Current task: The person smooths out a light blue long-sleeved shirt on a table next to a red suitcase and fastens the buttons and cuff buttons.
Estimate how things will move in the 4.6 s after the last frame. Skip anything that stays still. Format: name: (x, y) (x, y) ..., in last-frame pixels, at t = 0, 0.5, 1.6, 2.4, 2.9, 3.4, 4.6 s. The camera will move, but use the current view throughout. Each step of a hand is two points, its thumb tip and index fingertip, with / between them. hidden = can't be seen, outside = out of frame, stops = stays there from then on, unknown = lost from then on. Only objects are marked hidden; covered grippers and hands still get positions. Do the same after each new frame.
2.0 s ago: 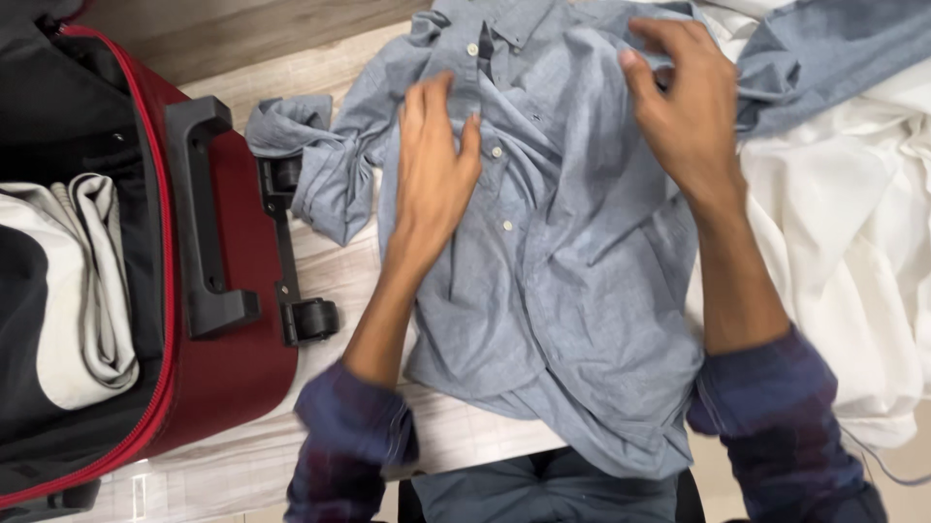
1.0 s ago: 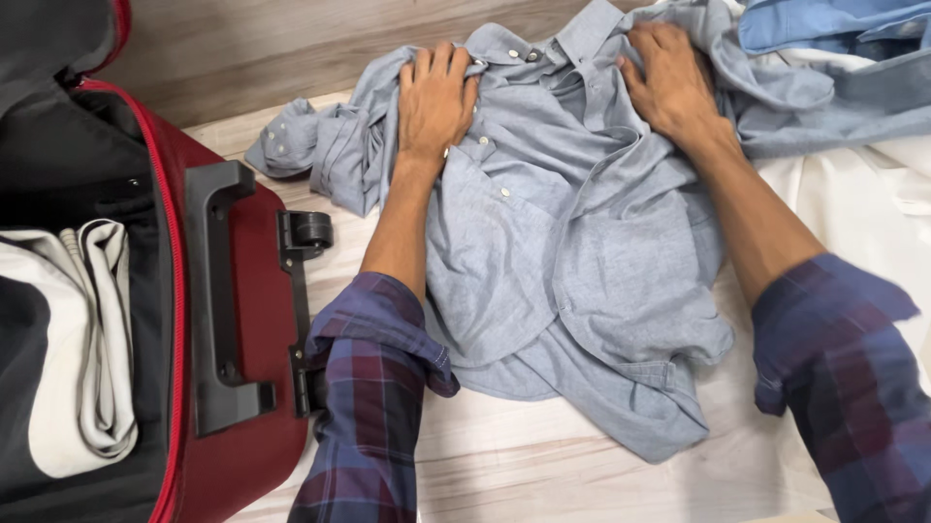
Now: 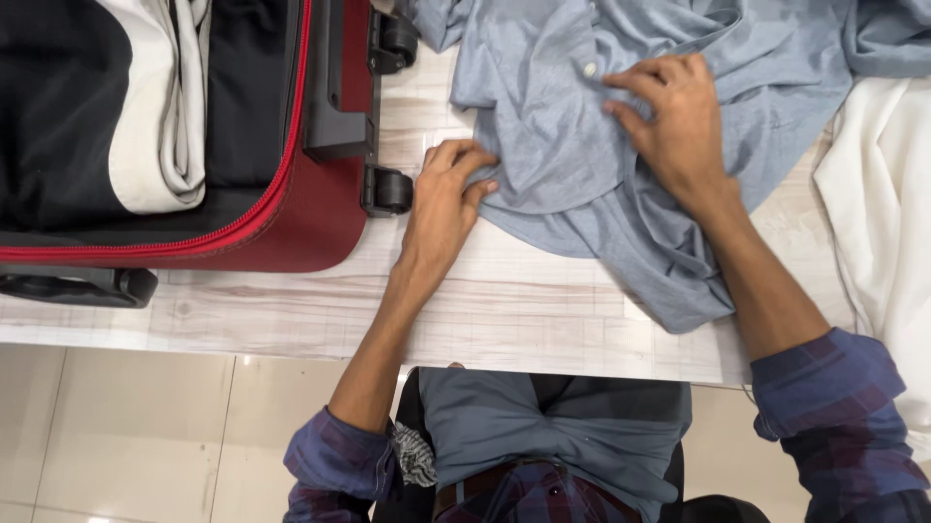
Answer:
light blue long-sleeved shirt: (640, 80) (634, 78) (634, 111) (647, 108) (634, 121) (647, 129) (625, 144)
left hand: (494, 184)/(495, 160) (483, 193)/(488, 181) (605, 282)/(605, 257) (745, 77)/(744, 72) unknown
right hand: (608, 107)/(610, 81) (599, 83)/(601, 72) (643, 275)/(661, 234) (661, 339)/(646, 310) (708, 354)/(680, 317) (687, 265)/(684, 251) (644, 245)/(642, 232)

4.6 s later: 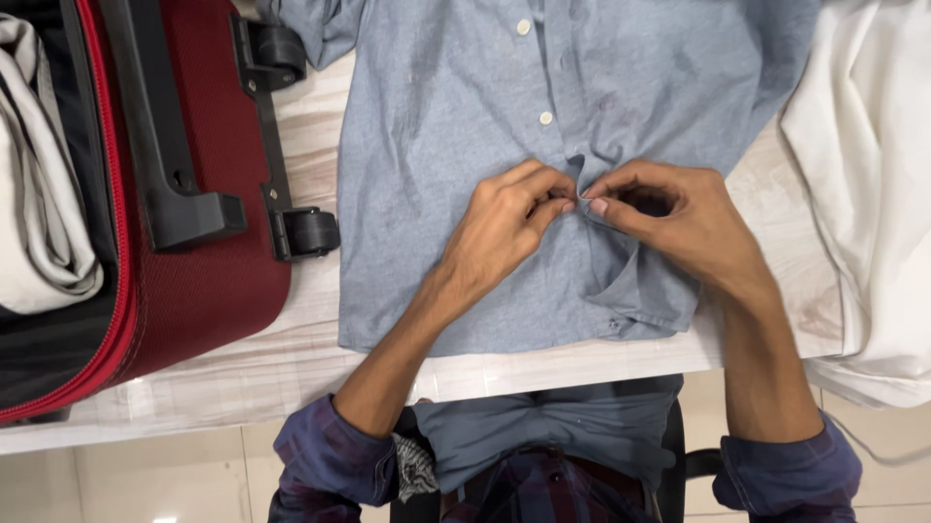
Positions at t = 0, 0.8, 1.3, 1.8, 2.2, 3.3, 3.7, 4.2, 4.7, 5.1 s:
left hand: (568, 206)/(570, 195) (564, 208)/(564, 175) (565, 208)/(563, 184) (558, 200)/(556, 194) (555, 201)/(553, 203) (553, 203)/(539, 178) (521, 184)/(463, 110) (537, 156)/(523, 141) (530, 159)/(526, 152) (546, 156)/(541, 149)
right hand: (593, 213)/(591, 195) (585, 209)/(585, 195) (580, 216)/(587, 194) (574, 214)/(580, 195) (570, 219)/(577, 200) (602, 179)/(598, 165) (597, 219)/(663, 114) (581, 196)/(618, 149) (583, 149)/(584, 131) (579, 155)/(576, 142)

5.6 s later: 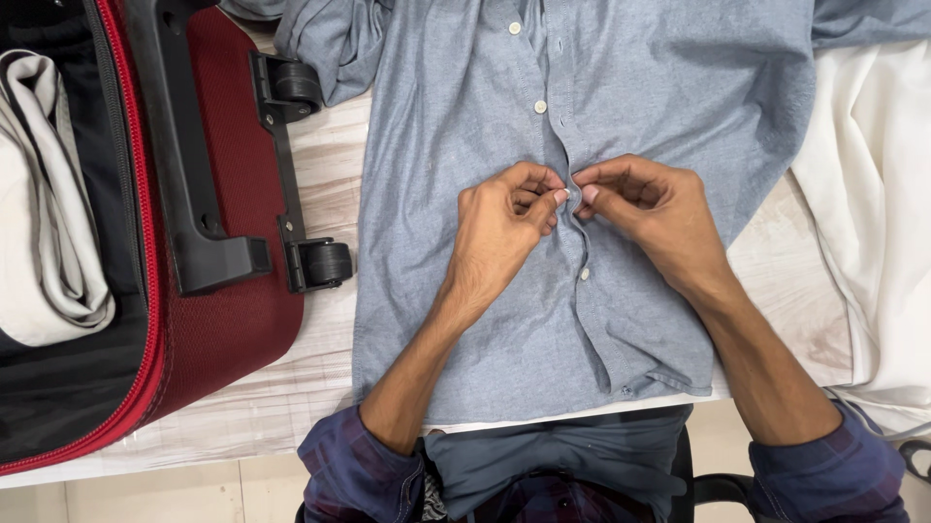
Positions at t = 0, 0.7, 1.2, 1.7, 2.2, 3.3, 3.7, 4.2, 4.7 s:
left hand: (564, 196)/(560, 188) (562, 191)/(552, 192) (550, 169)/(505, 101) (536, 149)/(515, 117) (544, 134)/(538, 129) (542, 133)/(532, 134) (542, 132)/(537, 130) (545, 132)/(537, 132) (533, 135)/(520, 107)
right hand: (588, 194)/(579, 180) (581, 191)/(588, 171) (615, 168)/(652, 99) (605, 177)/(649, 126) (594, 144)/(595, 133) (558, 136)/(559, 122) (561, 139)/(558, 130) (559, 138)/(561, 127) (575, 124)/(560, 110)

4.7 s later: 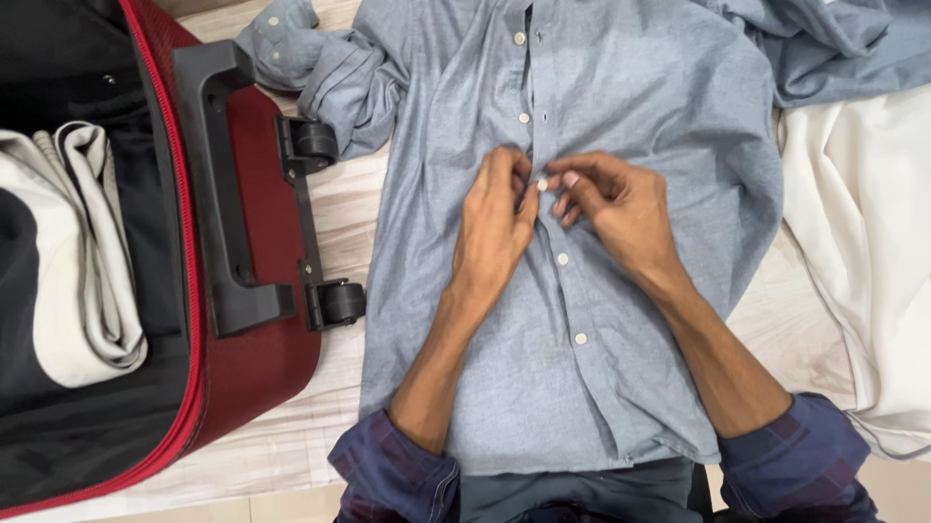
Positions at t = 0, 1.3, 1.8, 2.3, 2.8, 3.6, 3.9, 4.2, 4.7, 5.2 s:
light blue long-sleeved shirt: (564, 186) (582, 221) (573, 224) stops
left hand: (532, 185)/(518, 162) (539, 169)/(534, 166) (532, 150)/(531, 142) (531, 152)/(532, 147) (528, 150)/(527, 143) (532, 150)/(532, 146) (544, 154)/(534, 149) (537, 157)/(529, 157) (536, 155)/(529, 149) (552, 175)/(551, 144)
right hand: (569, 176)/(555, 164) (566, 165)/(574, 150) (562, 160)/(560, 147) (563, 158)/(563, 145) (549, 166)/(550, 154) (556, 158)/(548, 153) (549, 161)/(550, 153) (545, 162)/(548, 148) (555, 153)/(552, 146) (556, 130)/(575, 105)

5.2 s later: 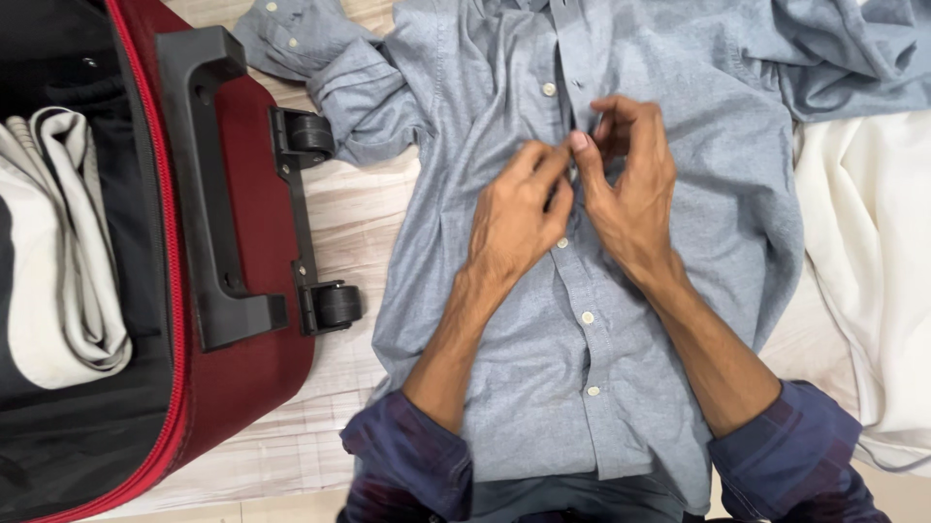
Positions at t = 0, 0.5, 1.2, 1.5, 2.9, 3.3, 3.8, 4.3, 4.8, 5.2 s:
light blue long-sleeved shirt: (579, 237) (575, 241) (574, 244) (578, 242) (572, 236) (573, 236) (576, 237) (573, 236) (583, 238) (619, 348)
left hand: (564, 180)/(565, 147) (570, 179)/(576, 158) (550, 81)/(545, 74) (554, 98)/(550, 90) (549, 106)/(548, 99) (560, 112)/(553, 100) (551, 114)/(537, 116) (548, 106)/(537, 107) (508, 128)/(464, 74) (516, 254)/(466, 212)
right hand: (572, 134)/(594, 108) (594, 115)/(601, 93) (613, 101)/(614, 89) (584, 120)/(586, 104) (581, 116)/(571, 111) (567, 122)/(572, 108) (561, 123)/(572, 100) (594, 98)/(577, 106) (634, 134)/(667, 70) (675, 268)/(696, 210)

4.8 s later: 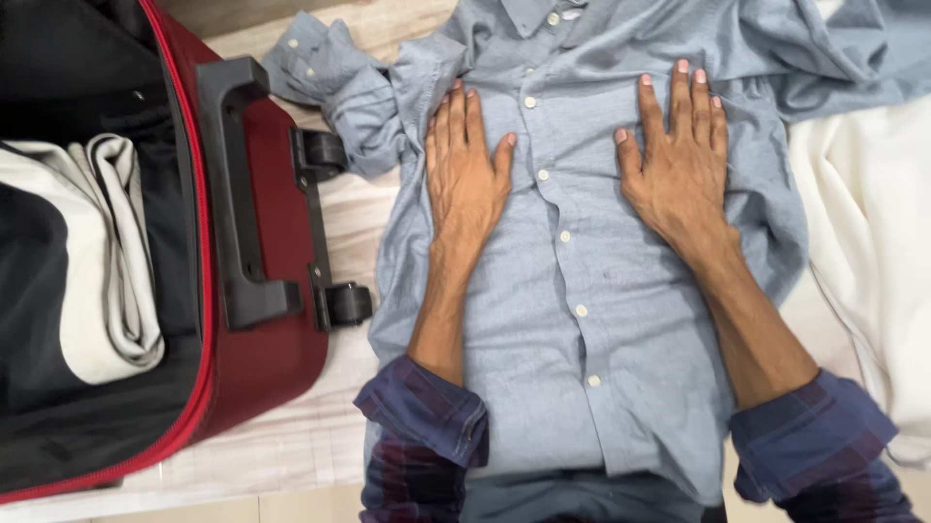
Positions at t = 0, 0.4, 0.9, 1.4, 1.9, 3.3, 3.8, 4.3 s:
light blue long-sleeved shirt: (582, 235) (619, 331) (613, 305) (604, 286) (593, 274) (589, 268) stops
left hand: (508, 138)/(467, 93) (518, 245)/(472, 211) (507, 110)/(496, 58) (469, 17)/outside (363, 86)/(366, 60) (544, 90)/(544, 80) stops
right hand: (622, 138)/(648, 81) (665, 251)/(681, 199) (626, 104)/(607, 82) unknown

